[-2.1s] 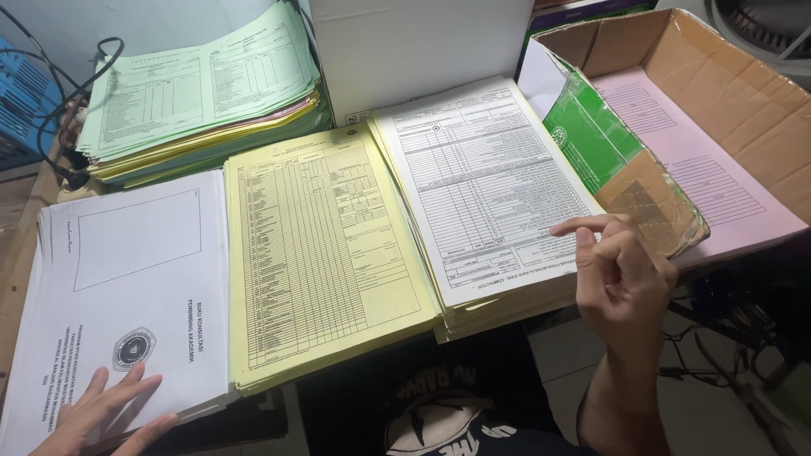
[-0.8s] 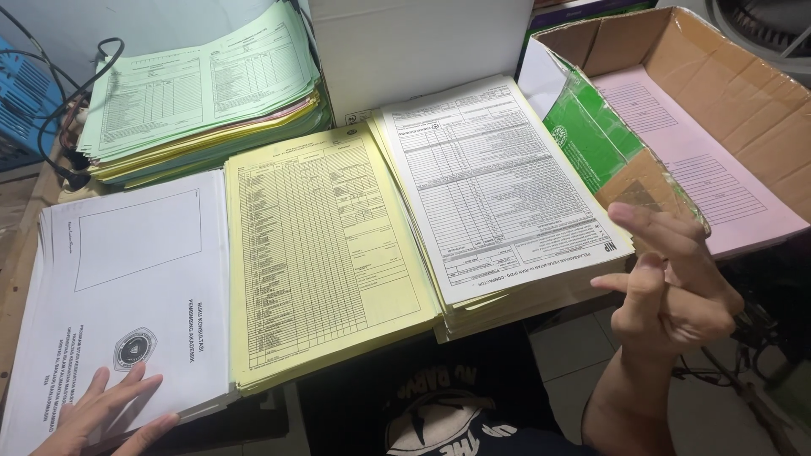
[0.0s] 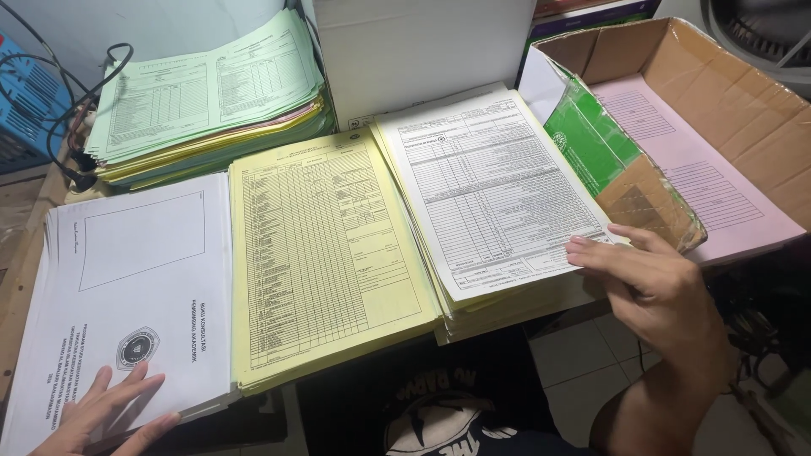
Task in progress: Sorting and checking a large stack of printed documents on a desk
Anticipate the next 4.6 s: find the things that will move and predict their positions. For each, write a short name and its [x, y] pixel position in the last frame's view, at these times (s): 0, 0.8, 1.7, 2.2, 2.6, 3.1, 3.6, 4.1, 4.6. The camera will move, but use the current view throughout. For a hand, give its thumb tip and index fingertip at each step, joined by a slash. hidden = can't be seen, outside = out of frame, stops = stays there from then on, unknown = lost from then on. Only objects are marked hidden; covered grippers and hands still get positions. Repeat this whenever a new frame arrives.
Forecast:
white checklist form: [494, 194] [499, 209] [391, 253] [297, 263] [140, 311] [134, 314] [136, 310] [127, 313] [127, 313]
yellow printed forms: hidden hidden [503, 206] [503, 206] [503, 206] [503, 206] [459, 198] [460, 198] [454, 206]
left hand: [167, 429]/[165, 384] [168, 431]/[163, 379] [399, 335]/[405, 348] [260, 348]/[293, 314] [89, 409]/[135, 351] [182, 417]/[170, 365] [149, 427]/[160, 386] [152, 438]/[160, 392] [144, 430]/[145, 398]
right hand: [597, 268]/[569, 257] [589, 275]/[584, 270] [438, 379]/[420, 367] [516, 299]/[511, 283] [552, 289]/[544, 259] [548, 292]/[541, 258] [575, 289]/[546, 272] [590, 262]/[565, 263] [565, 277]/[558, 277]

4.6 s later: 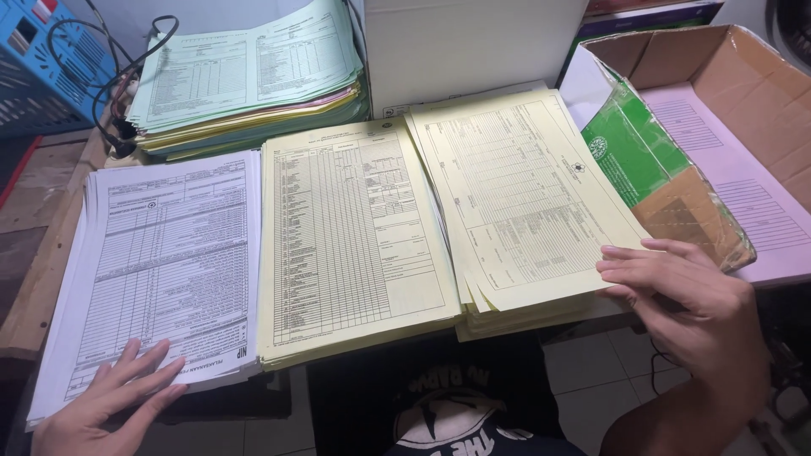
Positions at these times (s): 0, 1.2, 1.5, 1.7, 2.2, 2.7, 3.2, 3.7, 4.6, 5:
yellow printed forms: [520, 199] [511, 199] [514, 208] [431, 231] [347, 231] [350, 226] stops
left hand: [176, 393]/[179, 362] [203, 393]/[196, 343] [204, 393]/[198, 343] [205, 393]/[200, 343] [210, 393]/[201, 341] [182, 396]/[181, 350] [208, 390]/[195, 323] [315, 367]/[313, 308] [324, 365]/[319, 315] [323, 366]/[320, 315]
right hand: [610, 282]/[602, 282] [623, 275]/[600, 260] [635, 270]/[574, 260] [504, 295]/[473, 289] [437, 293]/[399, 288] [404, 320]/[408, 293] [410, 337]/[412, 297] [594, 314]/[585, 258] [630, 272]/[626, 273] [633, 269]/[609, 263]

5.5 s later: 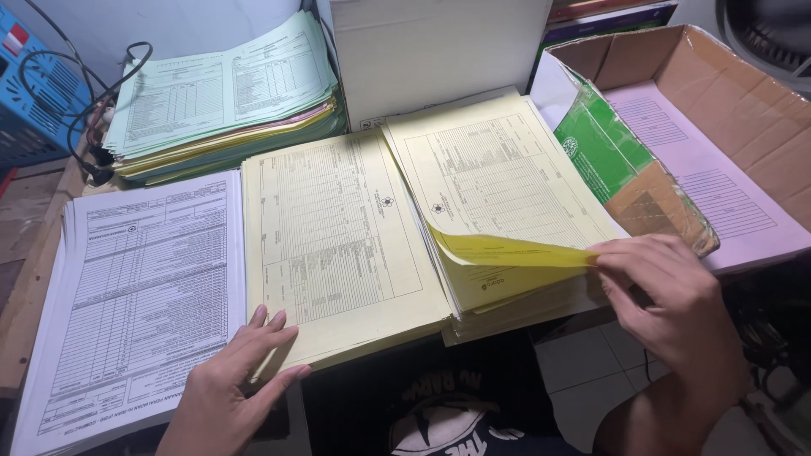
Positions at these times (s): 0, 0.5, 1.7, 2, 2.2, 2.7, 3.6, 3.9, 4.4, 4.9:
yellow printed forms: [497, 193] [491, 193] [313, 274] [320, 268] [330, 258] [329, 249] [334, 245] stops
left hand: [305, 379]/[299, 330] [304, 379]/[299, 328] [280, 423]/[267, 323] [309, 417]/[276, 319] [275, 399]/[273, 328] [290, 383]/[278, 321] [297, 382]/[284, 326] [298, 382]/[282, 319] [300, 380]/[286, 328] [298, 381]/[284, 328]
right hand: [597, 272]/[592, 267] [611, 267]/[572, 250] [379, 351]/[379, 329] [374, 361]/[378, 329] [388, 345]/[389, 335] [374, 346]/[395, 331] [392, 335]/[400, 321] [392, 343]/[401, 316] [398, 352]/[403, 315] [564, 307]/[553, 256]

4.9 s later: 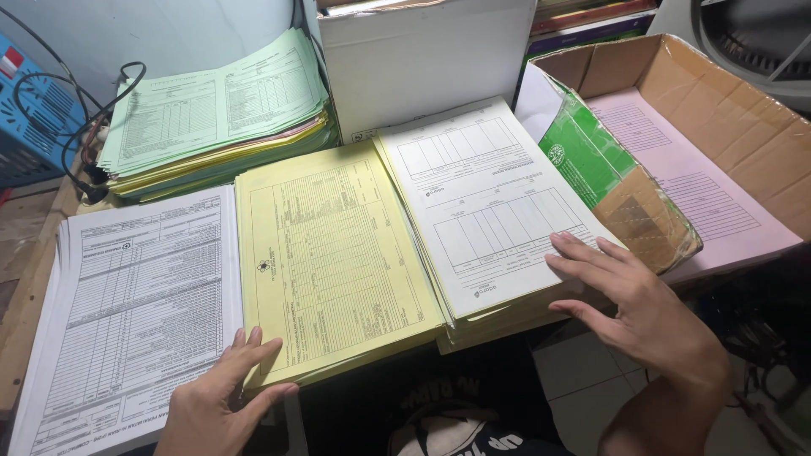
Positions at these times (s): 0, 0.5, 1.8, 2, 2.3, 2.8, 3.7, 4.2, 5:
white sheet with two tables: [492, 203] [494, 203] [488, 209] [458, 221] [365, 254] [218, 278] [143, 311] [147, 304] [147, 304]
yellow printed forms: hidden hidden [476, 206] [476, 206] [476, 206] [476, 206] [476, 206] [479, 196] [494, 203]
left hand: [294, 395]/[279, 342] [294, 394]/[279, 340] [313, 381]/[293, 329] [421, 392]/[420, 363] [426, 350]/[437, 329] [207, 364]/[219, 329] [146, 429]/[146, 383] [191, 426]/[177, 379] [190, 426]/[179, 375]
right hand: [557, 312]/[544, 262] [577, 290]/[547, 262] [614, 278]/[576, 267] [526, 295]/[504, 295] [449, 360]/[435, 346] [536, 297]/[526, 262] [546, 305]/[533, 263] [587, 266]/[570, 262] [580, 263]/[580, 241]

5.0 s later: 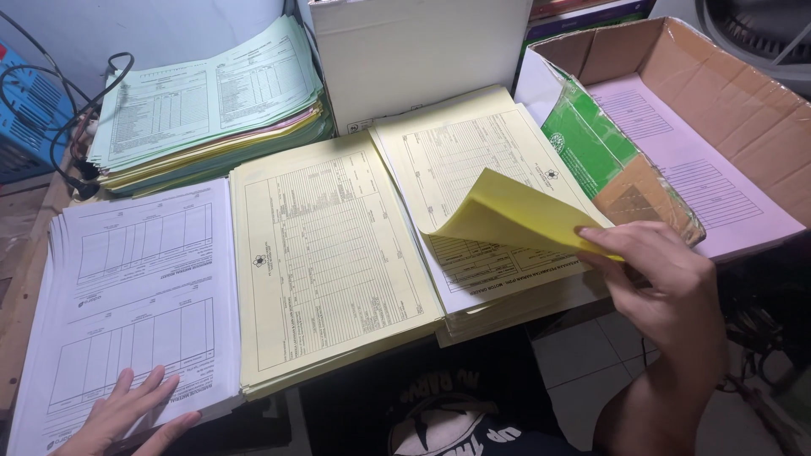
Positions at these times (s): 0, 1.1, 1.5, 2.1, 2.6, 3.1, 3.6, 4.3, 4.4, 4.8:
yellow printed forms: [497, 196] [504, 196] [494, 195] [493, 197] [523, 178] [502, 174] [349, 248] [318, 250] stops
left hand: [189, 426]/[176, 375] [189, 429]/[178, 375] [191, 425]/[177, 373] [190, 424]/[178, 374] [190, 427]/[179, 374] [192, 425]/[178, 373] [273, 409]/[204, 321] [295, 395]/[240, 309] [297, 391]/[254, 313] [297, 387]/[280, 344]
right hand: [584, 256]/[583, 234] [586, 245]/[629, 236] [580, 284]/[557, 270] [570, 268]/[575, 260] [589, 238]/[615, 234] [601, 228]/[606, 230] [455, 308]/[406, 296] [352, 367]/[351, 336] [372, 345]/[360, 329] [384, 331]/[390, 338]

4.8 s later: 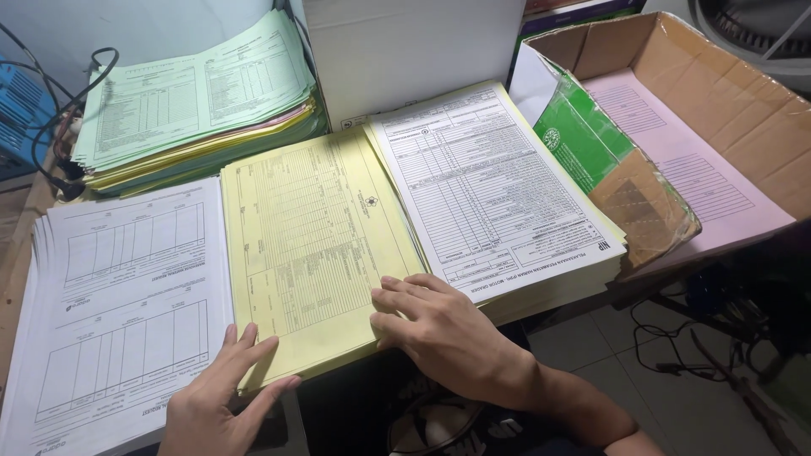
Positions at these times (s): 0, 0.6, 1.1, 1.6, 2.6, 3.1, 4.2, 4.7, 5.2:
white checklist form: [485, 187] [485, 187] [481, 192] [485, 196] [488, 189] [448, 215] [127, 321] [124, 317] [132, 318]
yellow printed forms: hidden hidden hidden hidden [503, 271] [503, 271] [475, 187] [479, 184] [482, 180]
left hand: [295, 387]/[277, 344] [294, 385]/[274, 339] [294, 383]/[276, 340] [294, 382]/[276, 341] [294, 385]/[275, 342] [387, 370]/[384, 350] [44, 440]/[80, 393] [81, 438]/[97, 407] [161, 446]/[139, 409]
right hand: [383, 329]/[389, 337] [540, 263]/[542, 228] [594, 268]/[562, 249] [590, 261]/[584, 253] [624, 244]/[597, 238] [527, 283]/[510, 290] [576, 251]/[562, 243] [589, 237]/[573, 224] [568, 287]/[558, 245]

